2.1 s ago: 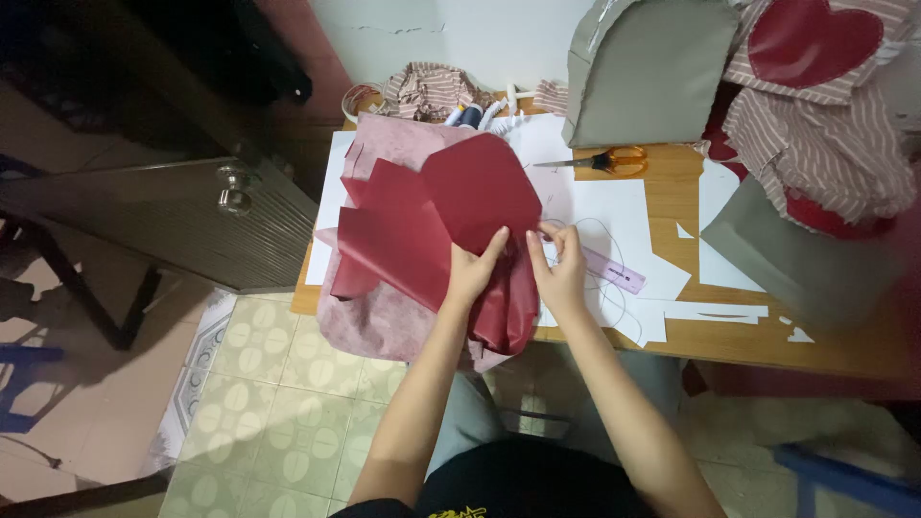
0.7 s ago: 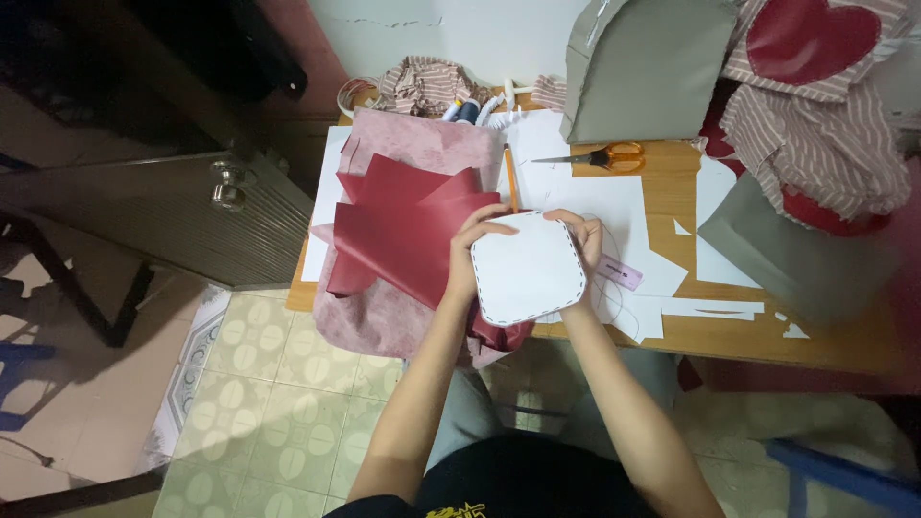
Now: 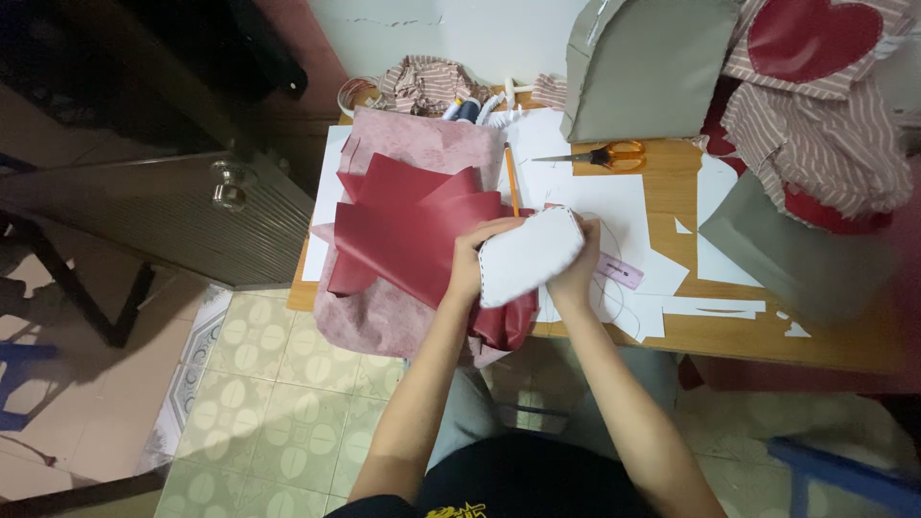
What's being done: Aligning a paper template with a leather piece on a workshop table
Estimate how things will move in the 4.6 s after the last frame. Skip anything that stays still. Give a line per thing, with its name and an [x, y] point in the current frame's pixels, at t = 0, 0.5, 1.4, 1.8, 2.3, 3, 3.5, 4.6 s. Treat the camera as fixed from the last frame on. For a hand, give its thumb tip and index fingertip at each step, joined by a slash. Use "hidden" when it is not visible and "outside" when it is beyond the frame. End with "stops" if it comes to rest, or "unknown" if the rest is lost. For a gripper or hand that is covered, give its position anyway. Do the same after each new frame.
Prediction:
red leather piece with stitched paper template: [530, 256] [486, 196] [482, 190] [450, 172] [477, 105] [509, 93] [515, 93] [522, 90]
needle with dark thread: [607, 281] [599, 274] [592, 270] [570, 256] [568, 248] [576, 230] [577, 218] [575, 211]
left hand: [522, 249]/[521, 224] [519, 231]/[502, 207] [500, 216]/[482, 200] [475, 196]/[454, 192] [482, 121]/[474, 122] [517, 112]/[508, 111] stops
right hand: [539, 227]/[568, 234] [536, 224]/[566, 234] [533, 226]/[564, 235] [570, 197]/[571, 212] [581, 173]/[570, 190] [613, 137]/[604, 168] [574, 142]/[564, 161] [563, 150]/[565, 154]

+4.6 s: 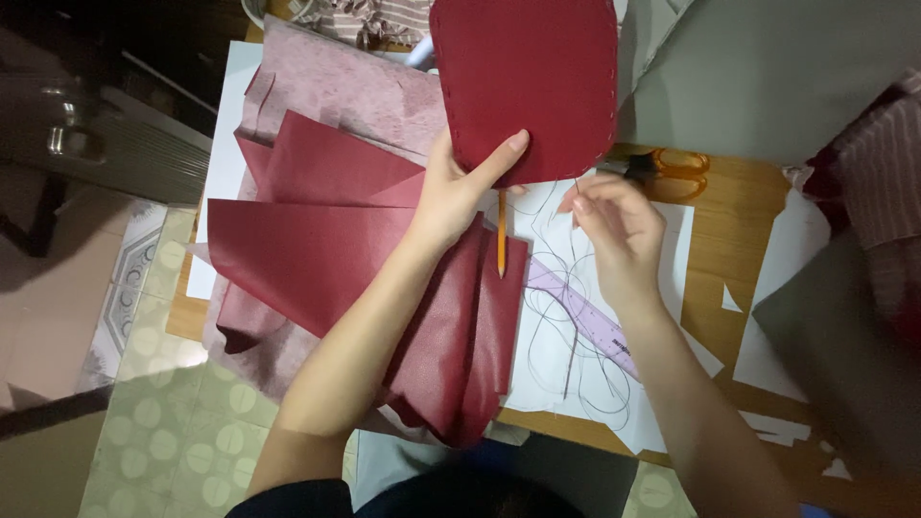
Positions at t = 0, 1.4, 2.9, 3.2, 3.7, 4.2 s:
red leather piece with stitched paper template: [525, 83] [566, 104] stops
left hand: [521, 132]/[505, 120] [550, 159]/[537, 155] [548, 157]/[536, 152] [546, 158]/[533, 153] [535, 169]/[512, 182] [533, 167]/[513, 180]
right hand: [574, 200]/[575, 202] [557, 237]/[566, 236] [550, 225]/[562, 230] [555, 224]/[564, 231] [559, 217]/[570, 228] [563, 221]/[575, 234]

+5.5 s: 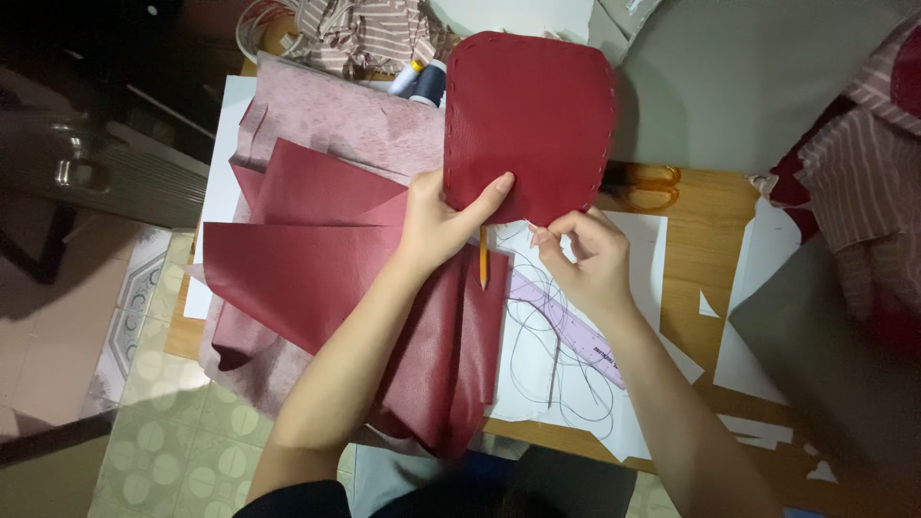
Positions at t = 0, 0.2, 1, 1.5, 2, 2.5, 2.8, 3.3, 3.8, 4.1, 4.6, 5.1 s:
red leather piece with stitched paper template: [530, 127] [526, 129] [531, 132] [499, 111] [508, 108] [527, 123] [532, 129] [505, 113] [531, 264] [532, 263] [509, 252] [528, 93]
needle with dark thread: [553, 325] [553, 325] [553, 325] [550, 323] [551, 318] [551, 317] [552, 319] [551, 319] [566, 373] [566, 373] [562, 357] [553, 314]
left hand: [505, 184]/[487, 195] [504, 185]/[486, 198] [509, 193]/[485, 209] [499, 170]/[480, 185] [509, 186]/[492, 196] [504, 190]/[493, 202] [512, 195]/[498, 211] [499, 187]/[488, 196] [523, 222]/[529, 209] [524, 228]/[528, 212] [498, 198]/[512, 185] [502, 190]/[490, 191]
right hand: [538, 230]/[545, 248] [539, 231]/[546, 249] [536, 229]/[541, 247] [549, 227]/[529, 239] [531, 231]/[530, 239] [527, 229]/[528, 231] [533, 223]/[535, 222] [535, 221]/[531, 219] [561, 210]/[572, 179] [566, 207]/[576, 179] [581, 213]/[573, 184] [569, 203]/[571, 182]

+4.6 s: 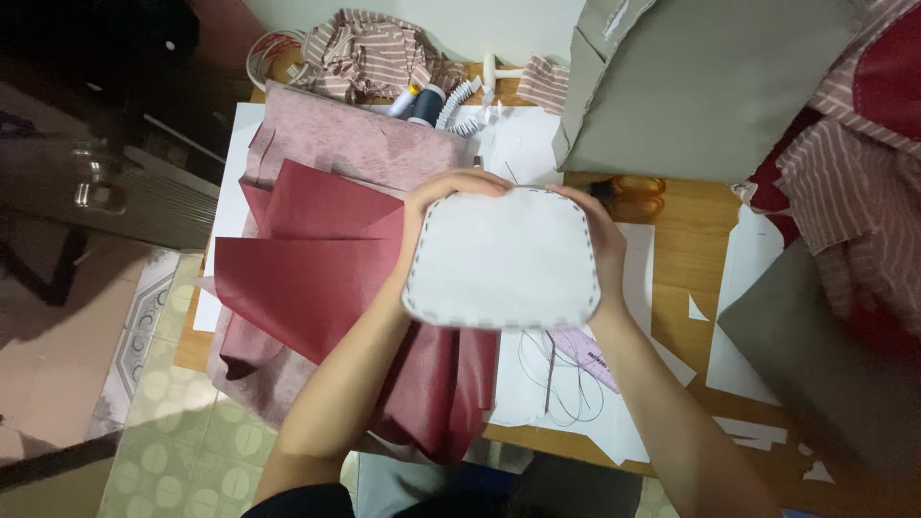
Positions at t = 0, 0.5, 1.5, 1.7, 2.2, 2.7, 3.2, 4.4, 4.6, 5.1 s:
red leather piece with stitched paper template: [502, 259] [516, 112] [487, 123] [490, 124] [524, 129] [535, 138] [533, 139] stops
needle with dark thread: [557, 360] [546, 318] [540, 322] stops
left hand: [489, 207]/[502, 195] [495, 201]/[484, 203] [501, 194]/[488, 179] [501, 196]/[487, 176] [509, 215]/[503, 204] [516, 215]/[510, 213] [517, 215]/[510, 202] [505, 206]/[503, 191] stops
right hand: [570, 221]/[562, 195] [558, 212]/[560, 193] [511, 243]/[513, 236] [511, 241]/[507, 237] [528, 231]/[539, 212] [518, 237]/[527, 219] [522, 239]/[532, 222] [520, 236]/[530, 231] stops

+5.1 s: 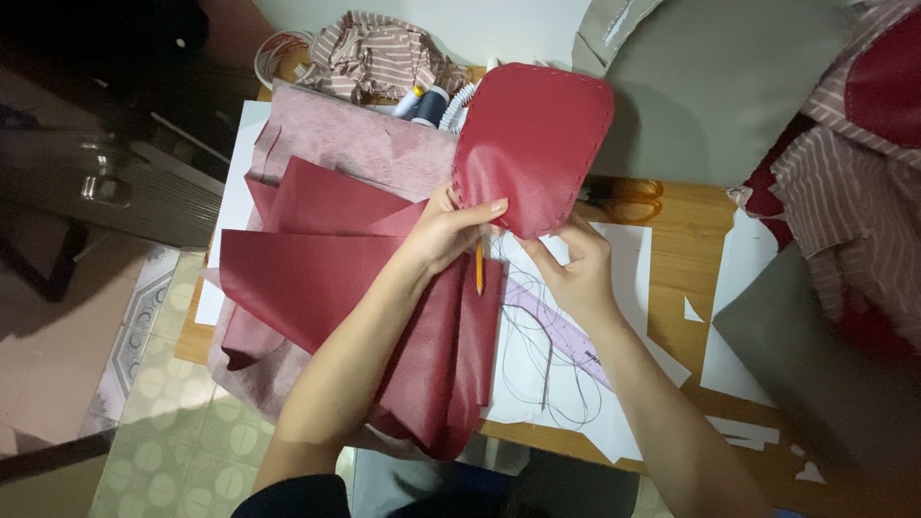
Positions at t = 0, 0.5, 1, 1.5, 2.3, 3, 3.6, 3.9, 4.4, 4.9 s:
red leather piece with stitched paper template: [532, 147] [511, 121] [517, 130] [493, 119] [496, 137] [558, 138] [530, 172] [547, 160] [527, 176] [635, 112]
needle with dark thread: [540, 328] [526, 287] [527, 289] [529, 282] [529, 281] [528, 287] [528, 290] [527, 290] [528, 288] [516, 222]
left hand: [505, 208]/[502, 196] [493, 196]/[488, 174] [498, 213]/[490, 175] [504, 203]/[487, 156] [498, 199]/[483, 156] [521, 226]/[522, 192] [514, 217]/[520, 207] [518, 216]/[525, 204] [518, 212]/[523, 199] [448, 182]/[464, 184]
right hand: [518, 237]/[528, 230] [522, 231]/[527, 224] [540, 224]/[549, 212] [546, 212]/[552, 209] [556, 216]/[554, 198] [565, 215]/[561, 216] [549, 225]/[551, 225] [557, 222]/[557, 223] [552, 223]/[553, 224] [603, 202]/[595, 199]

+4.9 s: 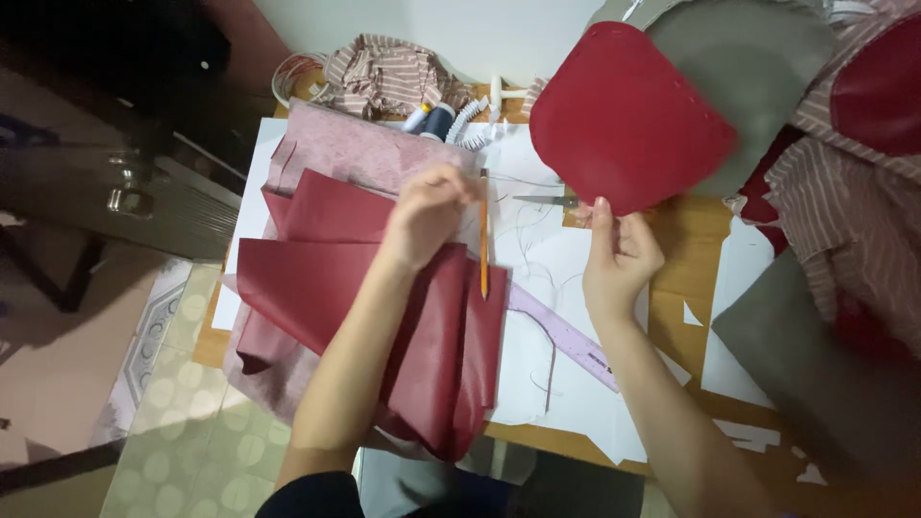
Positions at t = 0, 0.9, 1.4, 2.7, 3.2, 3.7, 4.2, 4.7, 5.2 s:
red leather piece with stitched paper template: [629, 119] [633, 114] [572, 127] [542, 126] [533, 125] [526, 124] [483, 97] [417, 68] [364, 59]
needle with dark thread: [518, 223] [388, 344] [456, 298] [492, 278] [516, 246] [525, 239] [533, 204] [514, 190] [522, 178]
left hand: [453, 186]/[468, 189] outside [314, 485]/[323, 464] [542, 185]/[530, 178] [528, 187]/[520, 199] [521, 187]/[513, 201] [487, 170]/[479, 167] [436, 141]/[431, 124] [388, 133]/[382, 100]
right hand: [600, 205]/[593, 201] [616, 198]/[602, 220] [577, 201]/[575, 224] [552, 214]/[556, 211] [536, 225]/[545, 218] [549, 217]/[551, 221] [558, 217]/[555, 209] [557, 215]/[556, 209] [582, 209]/[582, 208]

